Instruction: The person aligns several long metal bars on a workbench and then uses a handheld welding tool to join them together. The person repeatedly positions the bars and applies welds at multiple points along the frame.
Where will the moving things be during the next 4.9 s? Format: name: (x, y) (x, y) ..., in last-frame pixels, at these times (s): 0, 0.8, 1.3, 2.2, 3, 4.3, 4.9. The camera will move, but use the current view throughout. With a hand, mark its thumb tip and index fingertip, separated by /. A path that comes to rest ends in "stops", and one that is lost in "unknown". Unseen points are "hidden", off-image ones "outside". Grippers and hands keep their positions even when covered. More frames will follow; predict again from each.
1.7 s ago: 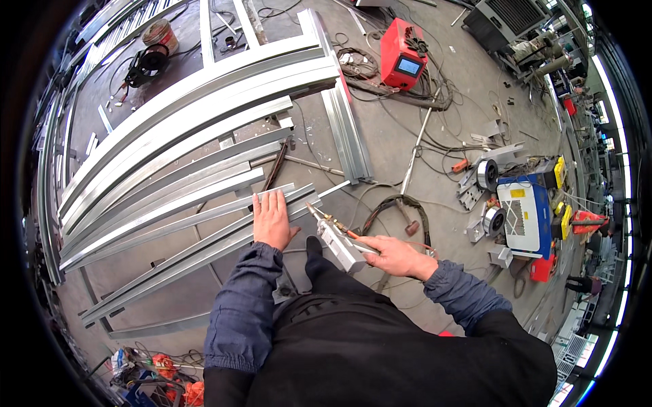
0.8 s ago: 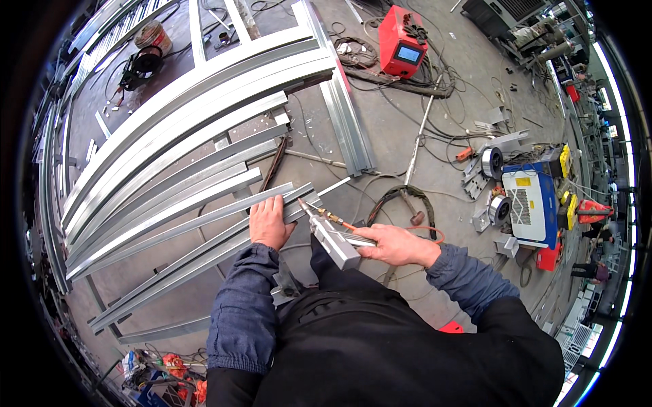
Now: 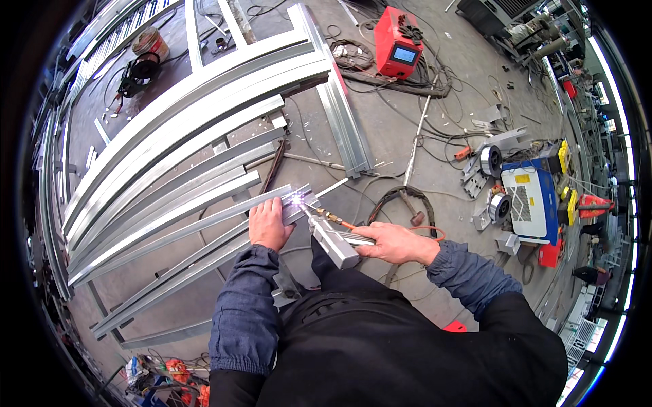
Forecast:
handheld welding gun: (334, 241) (336, 241) (338, 239) (362, 204) (334, 159) (334, 155) (346, 154)
long grooved metal bar: (201, 265) (201, 263) (199, 261) (199, 269) (210, 273) (213, 287) (212, 286)
left hand: (292, 226)/(278, 200) (292, 227)/(277, 199) (280, 237)/(254, 204) (249, 251)/(231, 226) stops
right hand: (358, 251)/(352, 235) (359, 250)/(355, 233) (361, 249)/(356, 232) (383, 211)/(368, 207) (351, 148)/(359, 164) (349, 141)/(360, 154) (365, 143)/(372, 157)

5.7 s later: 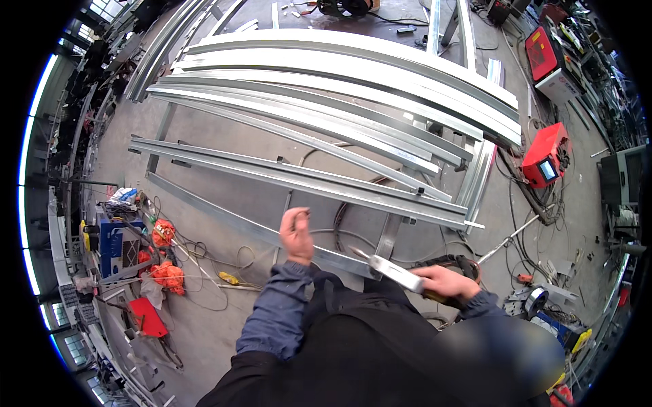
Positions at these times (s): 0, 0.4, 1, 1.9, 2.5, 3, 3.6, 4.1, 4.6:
handheld welding gun: (395, 274) (329, 217) (352, 227) (363, 232) hidden hidden hidden hidden hidden
long grooved metal bar: (293, 180) (293, 180) (293, 180) (302, 175) (350, 174) (348, 167) (351, 174) (352, 178) (336, 173)
left hand: (300, 214)/(307, 212) (238, 312)/(239, 314) (225, 321)/(224, 321) (237, 195)/(247, 179) (342, 205)/(362, 173) (350, 201)/(365, 176) (354, 207)/(368, 184) (354, 206)/(363, 184) (353, 203)/(362, 180)
right hand: (415, 282)/(404, 277) (317, 230)/(333, 234) (349, 243)/(354, 234) (350, 239)/(357, 237) (430, 232)/(425, 224) (433, 225)/(424, 214) (438, 223)/(431, 203) (434, 220)/(424, 202) (438, 224)/(427, 207)

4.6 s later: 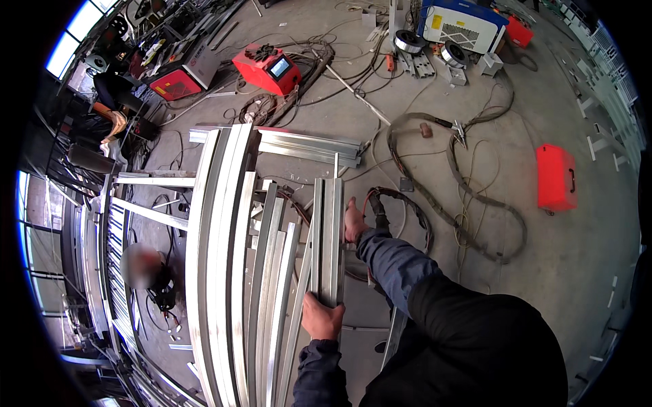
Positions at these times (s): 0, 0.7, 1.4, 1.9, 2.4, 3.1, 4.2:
long grooved metal bar: (327, 290) (339, 333) (329, 393) (325, 401) (391, 357) (394, 343) (379, 322)
left hand: (340, 305)/(316, 299) (338, 340)/(290, 314) outside outside outside outside (334, 373)/(340, 363)
right hand: (354, 195)/(341, 207) (327, 354)/(306, 338) (337, 371)/(302, 347) (347, 331)/(328, 329) (384, 339)/(383, 332) (383, 329)/(408, 319) (348, 286)/(348, 283)

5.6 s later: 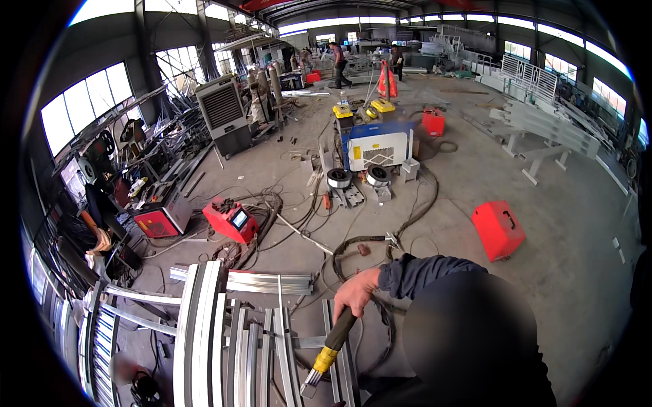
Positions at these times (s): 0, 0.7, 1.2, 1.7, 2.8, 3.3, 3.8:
handheld welding gun: (313, 380) outside hidden hidden hidden hidden hidden
left hand: outside/(346, 402) outside unknown
right hand: (365, 316)/(339, 325) outside unknown

